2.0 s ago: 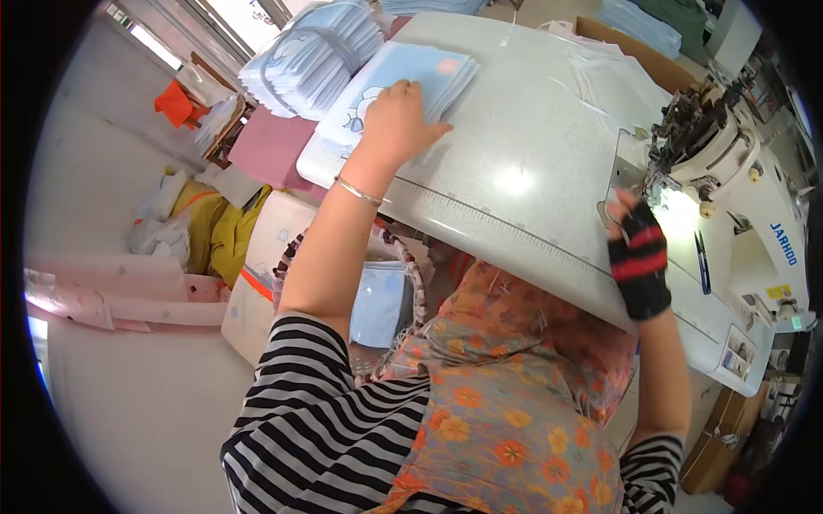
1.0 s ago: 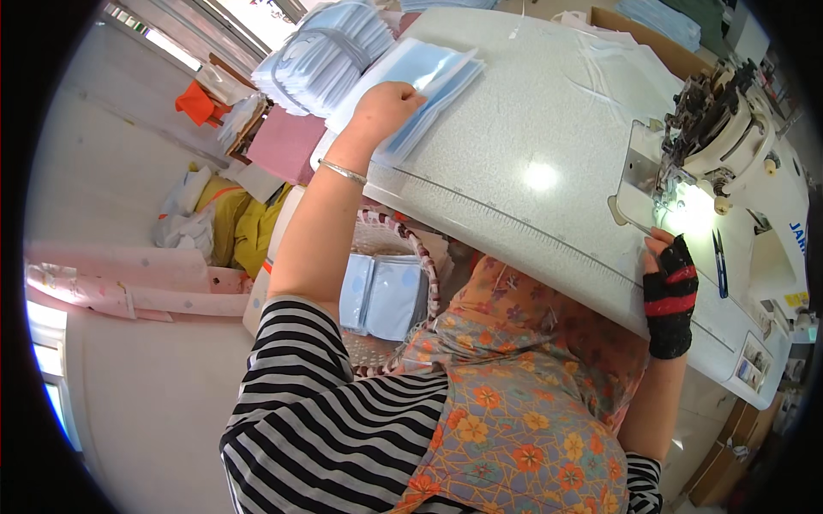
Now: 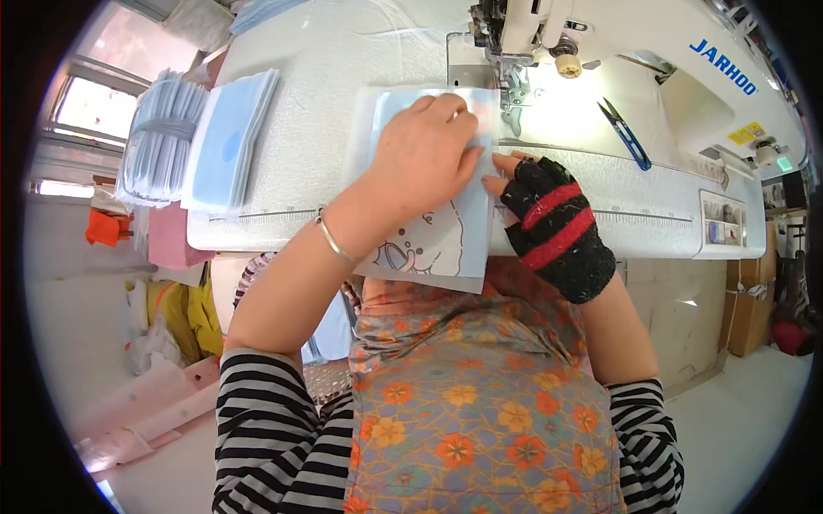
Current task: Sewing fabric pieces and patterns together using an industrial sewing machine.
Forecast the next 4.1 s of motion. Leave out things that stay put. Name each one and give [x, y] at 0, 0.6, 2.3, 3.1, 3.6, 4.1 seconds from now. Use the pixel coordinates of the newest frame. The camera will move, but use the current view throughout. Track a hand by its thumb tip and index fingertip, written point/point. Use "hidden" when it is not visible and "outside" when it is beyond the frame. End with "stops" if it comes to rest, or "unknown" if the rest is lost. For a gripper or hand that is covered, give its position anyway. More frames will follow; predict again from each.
blue plastic pouch with white cartoon print: [422, 188] [419, 188] [451, 188] [448, 180] [446, 175] [447, 142]
left hand: [475, 151]/[461, 141] [453, 134]/[455, 118] [504, 145]/[506, 115] [502, 130]/[498, 111] [499, 128]/[495, 105] [488, 191]/[503, 155]
right hand: [521, 206]/[493, 184] [479, 199]/[468, 165] [541, 147]/[521, 117] [537, 136]/[513, 106] [533, 149]/[513, 126] [531, 154]/[514, 131]

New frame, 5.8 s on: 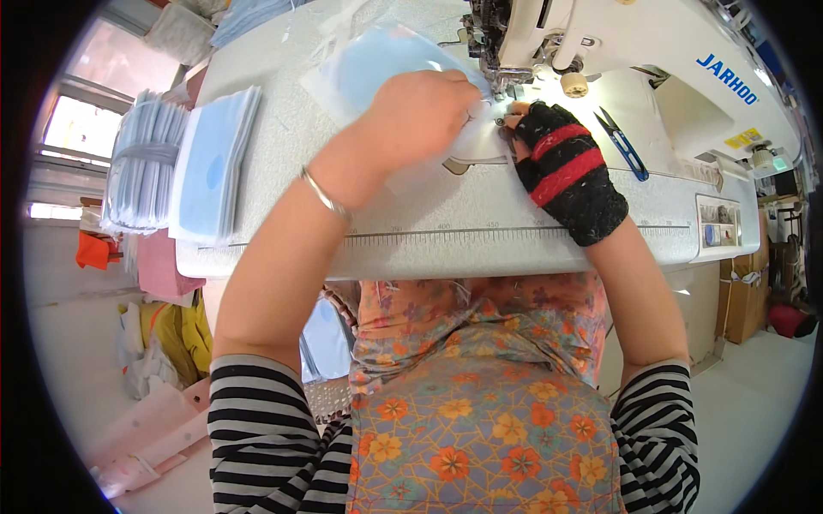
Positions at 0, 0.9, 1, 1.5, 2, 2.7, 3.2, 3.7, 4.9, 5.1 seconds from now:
blue plastic pouch with white cartoon print: [401, 93] [417, 160] [416, 154] [413, 131] [412, 115] [435, 159] [447, 143] [433, 84] [416, 78] [417, 81]
left hand: [450, 119]/[467, 103] [478, 154]/[485, 116] [479, 150]/[485, 113] [471, 134]/[488, 112] [459, 128]/[482, 109] [480, 156]/[481, 121] [496, 174]/[490, 138] [473, 152]/[480, 135] [448, 120]/[466, 101] [452, 119]/[467, 99]
right hand: [524, 148]/[507, 123] [524, 161]/[499, 139] [518, 160]/[498, 134] [506, 167]/[499, 130] [503, 171]/[495, 126] [515, 153]/[501, 129] [520, 163]/[506, 136] [515, 166]/[503, 135] [511, 146]/[508, 117] [512, 139]/[509, 107]

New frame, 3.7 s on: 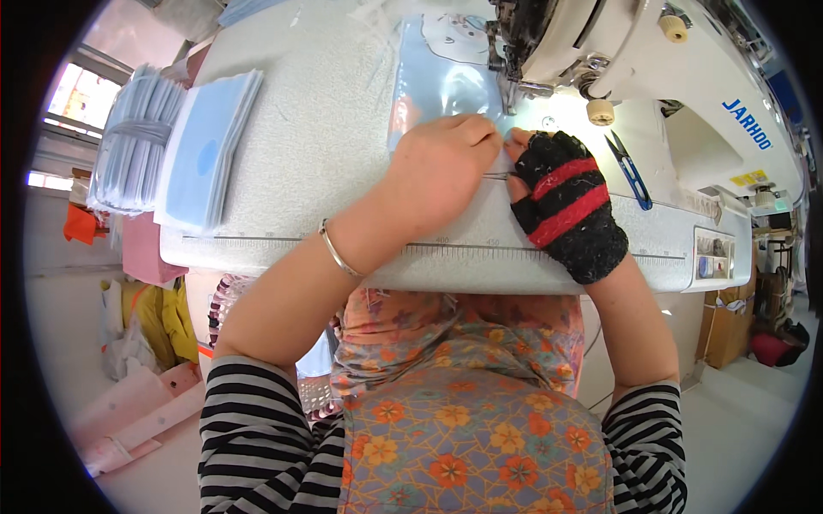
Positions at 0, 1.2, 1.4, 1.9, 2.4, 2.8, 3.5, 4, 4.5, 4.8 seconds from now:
blue plastic pouch with white cartoon print: [447, 87] [434, 78] [436, 84] [429, 161] [429, 160] [423, 128] [408, 70] [392, 36] [151, 264] [300, 329]
left hand: [480, 163]/[490, 146] [457, 126]/[477, 109] [462, 125]/[480, 107] [501, 189]/[502, 130] [497, 188]/[503, 129] [486, 180]/[497, 148] [478, 112]/[492, 94] [406, 54]/[406, 44] [168, 299]/[150, 279] [290, 347]/[282, 326]
right hand: [522, 181]/[513, 148] [519, 160]/[518, 130] [520, 153]/[520, 119] [533, 171]/[514, 143] [534, 184]/[516, 156] [536, 195]/[511, 159] [539, 162]/[520, 144] [538, 160]/[522, 149] [544, 151]/[537, 139] [563, 130]/[548, 118]

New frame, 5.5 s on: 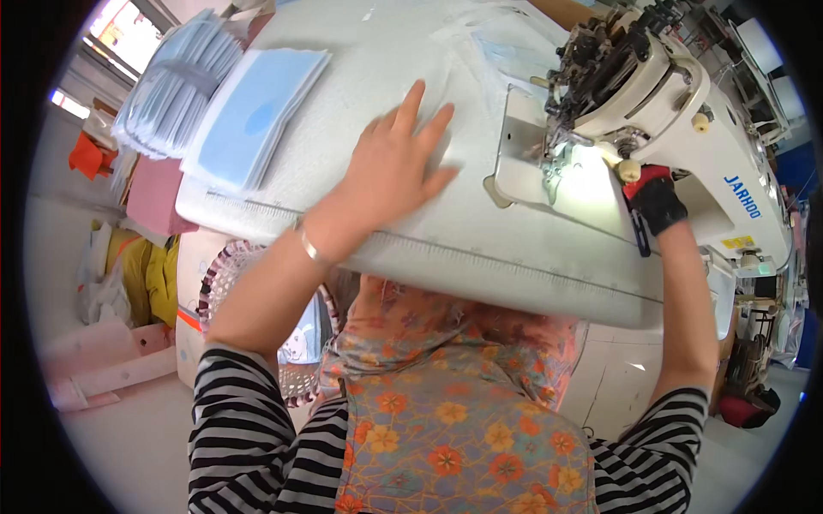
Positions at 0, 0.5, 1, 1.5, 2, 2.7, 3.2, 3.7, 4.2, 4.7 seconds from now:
blue plastic pouch with darker blue circle: [255, 116] [255, 116] [254, 120] [263, 107] [263, 109] [259, 115] [342, 116] [452, 226] [447, 226] [439, 230]
bunch of translucent plastic trimmings: [504, 54] [552, 22] hidden hidden hidden hidden hidden hidden hidden hidden
left hand: [446, 161]/[452, 109] [554, 13]/[561, 5] [342, 120]/[331, 92] [270, 128]/[263, 127] [276, 135]/[266, 131] [267, 133]/[264, 130] [345, 149]/[364, 110] [502, 227]/[496, 214] [512, 181]/[514, 156] [510, 157]/[523, 145]
right hand: [619, 177]/[626, 166] [657, 182]/[660, 174] [631, 223]/[633, 199] [648, 241]/[654, 219] [651, 243]/[655, 222] [652, 241]/[657, 221] [655, 247]/[661, 226] [536, 262]/[520, 235] [516, 242]/[515, 222] [514, 246]/[508, 228]

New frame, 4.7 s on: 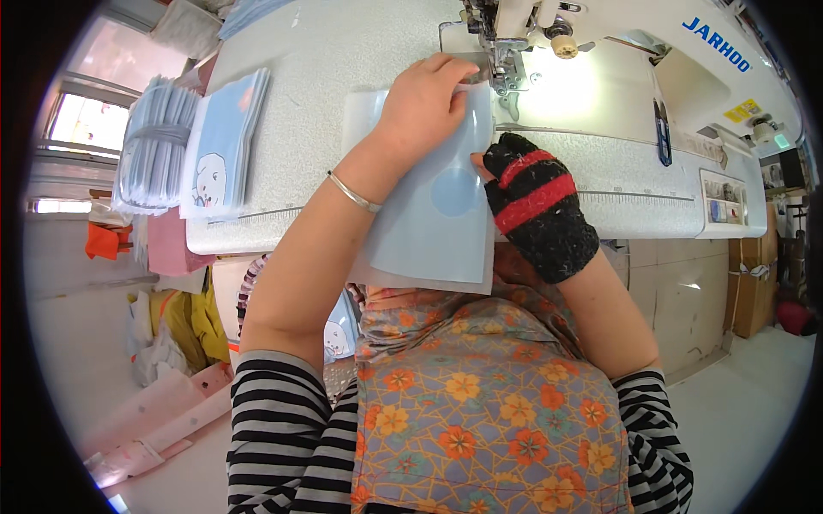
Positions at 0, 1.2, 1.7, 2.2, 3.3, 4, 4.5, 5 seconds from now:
blue plastic pouch with darker blue circle: [422, 188] [442, 166] [444, 135] [430, 67] [413, 101] [408, 125] [425, 131] [415, 127]
left hand: [462, 94]/[470, 78] [494, 127]/[492, 89] [495, 186]/[505, 145] [473, 122]/[488, 104] [459, 101]/[459, 92] [476, 124]/[489, 84] [494, 132]/[497, 85] [494, 126]/[492, 81]
right hand: [493, 178]/[478, 161] [534, 148]/[509, 129] [535, 148]/[511, 128] [527, 139]/[508, 117] [525, 116]/[511, 97] [533, 106]/[519, 95] [535, 130]/[507, 104] [528, 131]/[504, 99]

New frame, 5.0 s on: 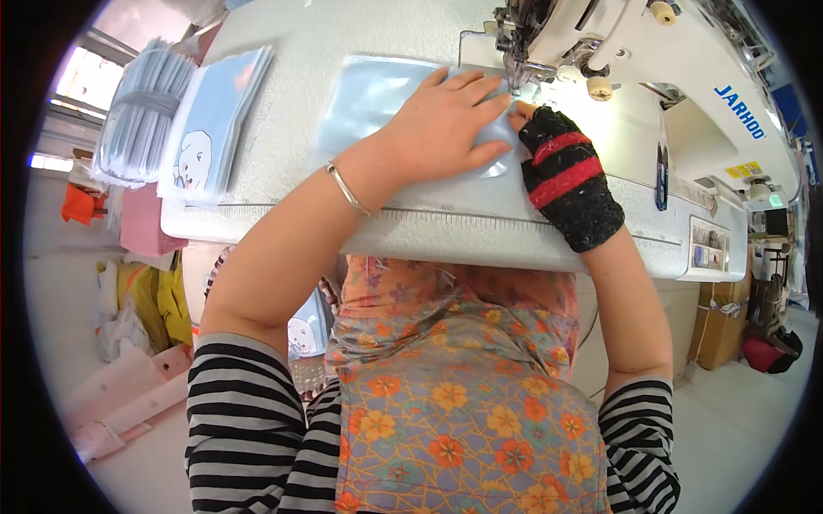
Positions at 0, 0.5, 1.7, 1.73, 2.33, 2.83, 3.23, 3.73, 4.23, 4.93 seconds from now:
blue plastic pouch with darker blue circle: [418, 134] [423, 99] [417, 107] [418, 107] [423, 139] [424, 145] stops
blue and black thread snips: [661, 175] [661, 175] [661, 175] [661, 175] [661, 175] [661, 175] [661, 175] [665, 157] [604, 155] [540, 110]
left hand: [499, 145]/[506, 100] [486, 130]/[500, 108] [480, 48]/[460, 44] [484, 51]/[463, 47] [478, 76]/[467, 80] [504, 115]/[493, 107] [487, 102]/[488, 101] [483, 101]/[485, 104] [486, 99]/[485, 102] [489, 99]/[488, 103]
right hand: [532, 155]/[514, 119] [533, 162]/[512, 128] [518, 148]/[516, 115] [518, 148]/[516, 115] [524, 147]/[521, 118] [537, 151]/[534, 123] [636, 175]/[633, 157] [644, 178]/[639, 156] [617, 168]/[612, 156] [536, 133]/[548, 114]

